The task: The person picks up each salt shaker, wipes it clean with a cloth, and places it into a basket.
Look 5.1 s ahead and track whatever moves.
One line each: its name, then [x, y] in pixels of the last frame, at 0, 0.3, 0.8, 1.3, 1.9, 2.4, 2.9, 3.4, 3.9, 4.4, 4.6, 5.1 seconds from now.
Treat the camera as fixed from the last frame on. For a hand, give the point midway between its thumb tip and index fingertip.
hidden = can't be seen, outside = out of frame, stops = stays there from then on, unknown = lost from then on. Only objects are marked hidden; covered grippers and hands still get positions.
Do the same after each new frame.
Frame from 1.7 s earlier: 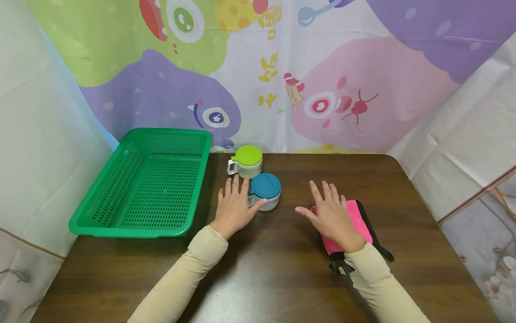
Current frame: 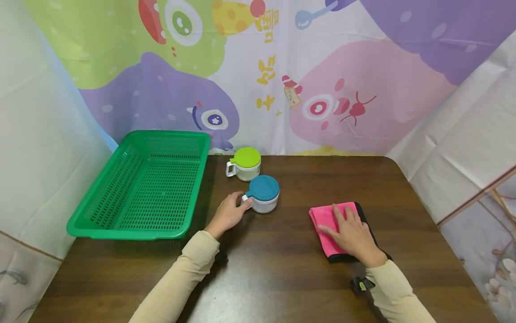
left hand: [245, 194] [245, 195] [245, 196] [245, 195] [245, 197] [246, 198] stops

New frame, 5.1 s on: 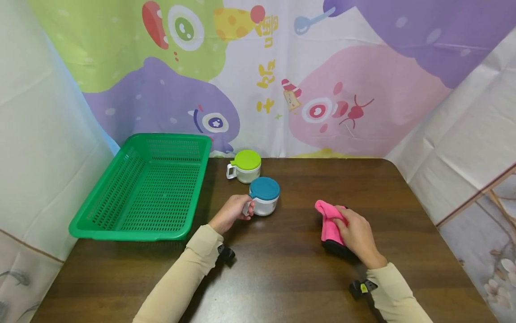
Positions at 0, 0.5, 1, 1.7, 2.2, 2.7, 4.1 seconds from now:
pink cloth with black edge: [335, 228] [333, 227] [333, 225] [332, 222] [331, 221] [330, 219] [321, 212]
left hand: [250, 201] [249, 198] [245, 197] [244, 196] [244, 194] [245, 192] [247, 190]
right hand: [328, 211] [328, 209] [328, 207] [328, 204] [329, 203] [329, 200] [318, 193]

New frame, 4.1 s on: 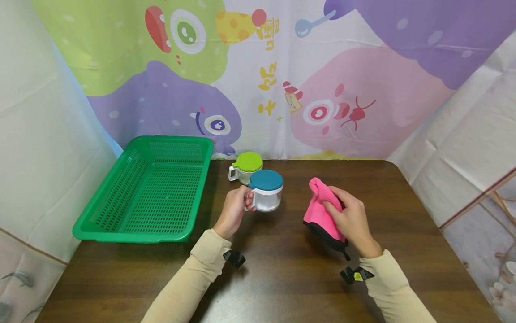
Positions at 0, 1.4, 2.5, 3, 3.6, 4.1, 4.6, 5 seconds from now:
salt shaker with blue lid: [266, 190] [269, 189] [274, 190] stops
pink cloth with black edge: [323, 214] [312, 211] [303, 217] [296, 218] [294, 220] [292, 219] [293, 220] [295, 224]
left hand: [249, 192] [251, 191] [256, 192] [257, 194] [260, 194] stops
right hand: [319, 194] [308, 192] [295, 195] [290, 197] [287, 199] [285, 198] [283, 204] [285, 207]

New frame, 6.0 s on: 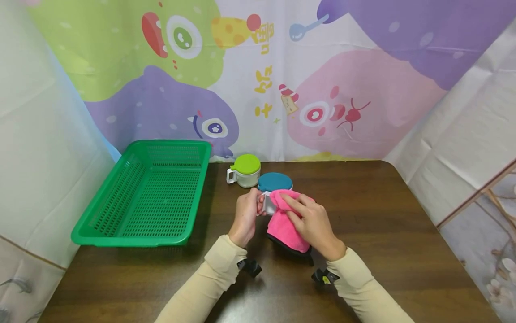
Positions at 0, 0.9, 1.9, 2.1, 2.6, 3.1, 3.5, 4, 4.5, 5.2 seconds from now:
pink cloth with black edge: [288, 222] [289, 234] [291, 230] [291, 224] [286, 223] [286, 230] [285, 233] [290, 236] [293, 237] [293, 227]
right hand: [279, 202] [275, 218] [284, 210] [286, 202] [279, 203] [275, 211] [274, 215] [279, 217] [285, 215] [290, 203]

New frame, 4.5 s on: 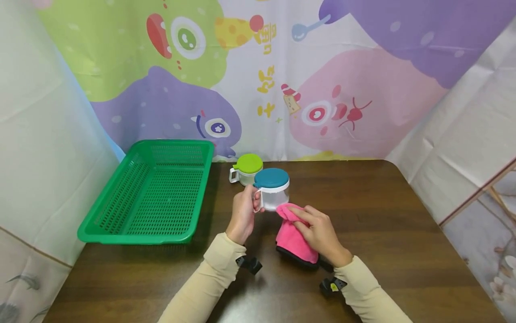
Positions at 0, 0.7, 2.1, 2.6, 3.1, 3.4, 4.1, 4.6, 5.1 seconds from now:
pink cloth with black edge: [296, 235] [296, 225] [289, 226] [290, 227] [289, 227] [289, 230] [296, 229] [299, 226] [301, 223]
right hand: [287, 213] [292, 201] [280, 207] [281, 209] [279, 209] [278, 213] [288, 209] [293, 201] [296, 196]

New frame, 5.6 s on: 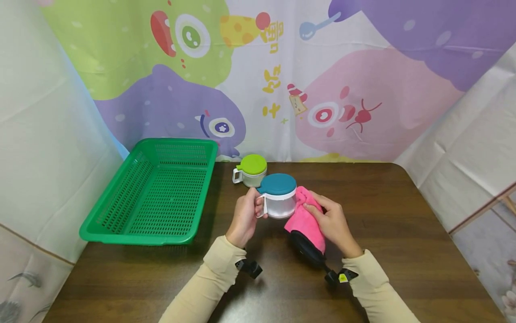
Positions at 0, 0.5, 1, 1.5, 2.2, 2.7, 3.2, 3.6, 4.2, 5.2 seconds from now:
pink cloth with black edge: [306, 224] [306, 223] [297, 223] [292, 224] [293, 224] [296, 223] [297, 223] [300, 222] [304, 219] [307, 215]
right hand: [300, 196] [299, 197] [290, 198] [283, 203] [284, 203] [289, 201] [292, 199] [294, 197] [298, 193] [298, 188]

